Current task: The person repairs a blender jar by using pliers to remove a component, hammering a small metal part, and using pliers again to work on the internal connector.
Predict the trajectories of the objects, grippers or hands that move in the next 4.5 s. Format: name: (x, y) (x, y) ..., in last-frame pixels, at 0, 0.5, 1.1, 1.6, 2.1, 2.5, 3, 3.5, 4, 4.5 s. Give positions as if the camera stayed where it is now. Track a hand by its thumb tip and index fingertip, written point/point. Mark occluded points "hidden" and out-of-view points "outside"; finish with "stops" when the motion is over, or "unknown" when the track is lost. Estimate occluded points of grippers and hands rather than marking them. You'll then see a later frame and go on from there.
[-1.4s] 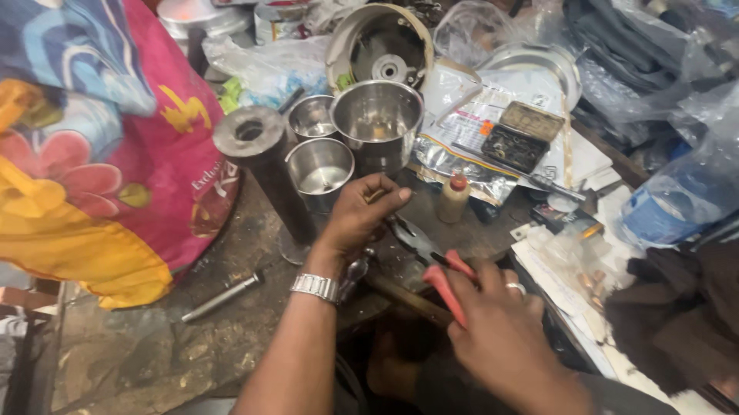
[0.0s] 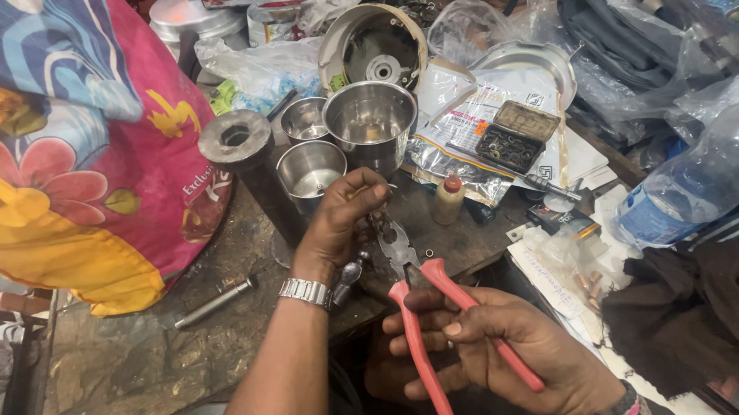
red-handled pliers: (412, 272) (422, 274) (409, 274) (404, 273) (417, 268) (407, 229) (410, 244) stops
small brass blender coupler part: (378, 214) (377, 217) (377, 220) (376, 221) (372, 217) (375, 180) (400, 205) (443, 200) (419, 213) (398, 229)
left hand: (383, 189)/(382, 191) (404, 208)/(395, 211) (384, 194)/(382, 196) (378, 193)/(379, 194) (387, 185)/(386, 184) (394, 189)/(381, 163) (422, 223)/(403, 166) (418, 210)/(393, 172) (411, 254)/(401, 188) (401, 244)/(390, 220)
right hand: (456, 328)/(401, 295) (444, 343)/(430, 275) (455, 331)/(402, 297) (447, 337)/(410, 308) (445, 327)/(418, 296) (422, 253)/(421, 215) (424, 229)/(406, 184) (435, 218)/(444, 181) (411, 229)/(420, 198) (443, 248)/(456, 204)

